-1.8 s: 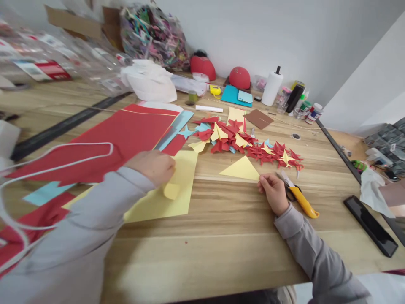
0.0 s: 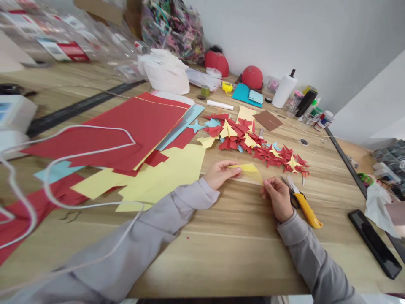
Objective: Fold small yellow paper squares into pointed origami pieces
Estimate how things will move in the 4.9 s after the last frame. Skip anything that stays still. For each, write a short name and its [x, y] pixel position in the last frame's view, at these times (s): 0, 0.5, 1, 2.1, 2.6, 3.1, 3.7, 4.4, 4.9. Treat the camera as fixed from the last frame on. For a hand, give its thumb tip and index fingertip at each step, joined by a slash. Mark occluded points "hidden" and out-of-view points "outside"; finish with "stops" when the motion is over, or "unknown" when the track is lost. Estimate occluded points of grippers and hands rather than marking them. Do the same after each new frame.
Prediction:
small yellow paper square: [249, 169] [243, 183] [249, 181] [246, 182] [248, 184] [248, 186] [247, 185] [246, 189] [246, 191]
left hand: [242, 169]/[241, 166] [243, 175]/[240, 168] [245, 179]/[239, 152] [241, 176]/[246, 172] [230, 186]/[240, 188] [235, 190]/[241, 188] [239, 190]/[240, 188] [236, 185]/[234, 180] [254, 226]/[253, 200]
right hand: [265, 181]/[265, 186] [261, 186]/[260, 184] [261, 185]/[261, 186] [264, 190]/[251, 185] [263, 189]/[253, 187] [264, 195]/[252, 194] [259, 194]/[256, 194] [257, 192]/[262, 196] [257, 192]/[261, 196]

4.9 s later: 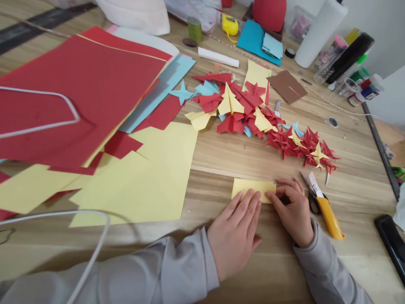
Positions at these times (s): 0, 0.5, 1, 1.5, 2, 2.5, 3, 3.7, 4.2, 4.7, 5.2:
left hand: [264, 238]/[264, 205] [263, 239]/[261, 202] [264, 241]/[260, 204] [246, 214]/[251, 197] stops
right hand: [270, 193]/[274, 198] [270, 194]/[272, 192] [270, 194]/[273, 185] [271, 195]/[274, 188] [271, 196]/[273, 187] [271, 197]/[273, 185] [270, 197]/[268, 194] [269, 200]/[268, 195] [271, 197]/[266, 194] [271, 196]/[265, 192] [271, 196]/[265, 190]

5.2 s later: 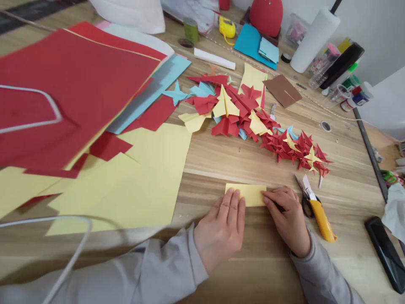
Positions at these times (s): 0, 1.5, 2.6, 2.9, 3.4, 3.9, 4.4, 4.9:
left hand: [238, 217]/[244, 200] [239, 218]/[247, 201] [241, 216]/[248, 200] [241, 216]/[248, 200] [243, 216]/[249, 199] [249, 227]/[247, 197] [228, 232]/[230, 202] [244, 232]/[243, 209]
right hand: [265, 199]/[260, 194] [265, 204]/[260, 200] [262, 213]/[261, 199] [258, 213]/[258, 198] [249, 223]/[252, 199] [242, 237]/[252, 200] [243, 236]/[253, 198] [240, 246]/[246, 205]

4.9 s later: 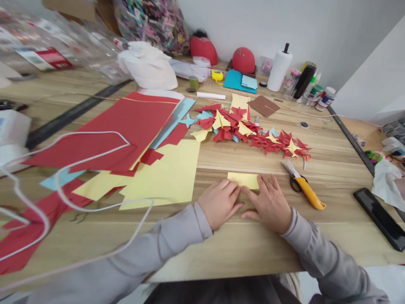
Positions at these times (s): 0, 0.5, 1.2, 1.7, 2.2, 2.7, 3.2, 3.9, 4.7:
small yellow paper square: [244, 181] [244, 181] [245, 172] [242, 166] [246, 160] [245, 165] [241, 164] [244, 166] [247, 168]
left hand: [243, 205]/[241, 191] [241, 203]/[240, 191] [241, 181]/[239, 181] [240, 173]/[238, 172] [226, 162]/[232, 157] [241, 173]/[242, 172] [233, 160]/[235, 161] [240, 162]/[239, 162] [240, 163]/[243, 154]
right hand: [241, 216]/[242, 186] [257, 198]/[259, 192] [251, 179]/[248, 179] [248, 171]/[247, 173] [258, 167]/[256, 169] [248, 174]/[245, 174] [257, 166]/[256, 157] [254, 164]/[254, 171] [261, 159]/[259, 171]

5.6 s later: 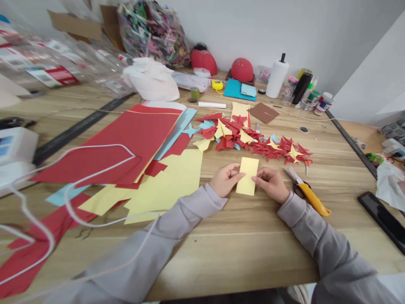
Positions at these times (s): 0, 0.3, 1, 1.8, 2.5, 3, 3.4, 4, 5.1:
small yellow paper square: [247, 176] [249, 188] [247, 194] [256, 176] [248, 185] [244, 180] [239, 171] [252, 181] [249, 178]
left hand: [247, 174]/[247, 171] [249, 178]/[245, 186] [249, 181]/[248, 186] [237, 173]/[235, 182] [247, 177]/[247, 181] [241, 170]/[240, 177] [233, 163]/[231, 163] [249, 181]/[246, 186] [248, 180]/[242, 186]
right hand: [252, 179]/[256, 181] [253, 178]/[254, 174] [250, 181]/[251, 183] [265, 166]/[266, 169] [251, 180]/[250, 182] [259, 175]/[258, 177] [260, 171]/[259, 173] [260, 171]/[261, 174] [255, 176]/[251, 175]

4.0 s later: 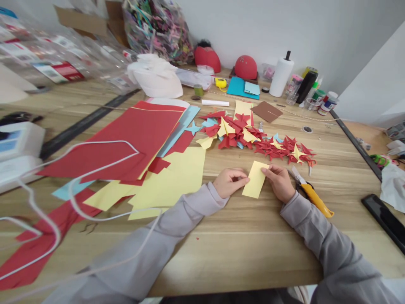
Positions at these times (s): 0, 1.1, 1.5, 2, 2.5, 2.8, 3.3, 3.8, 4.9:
left hand: [252, 180]/[248, 185] [251, 179]/[245, 185] [250, 177]/[247, 165] [251, 175]/[246, 164] [252, 175]/[246, 167] stops
right hand: [263, 170]/[264, 173] [258, 175]/[254, 174] [254, 180]/[255, 177] stops

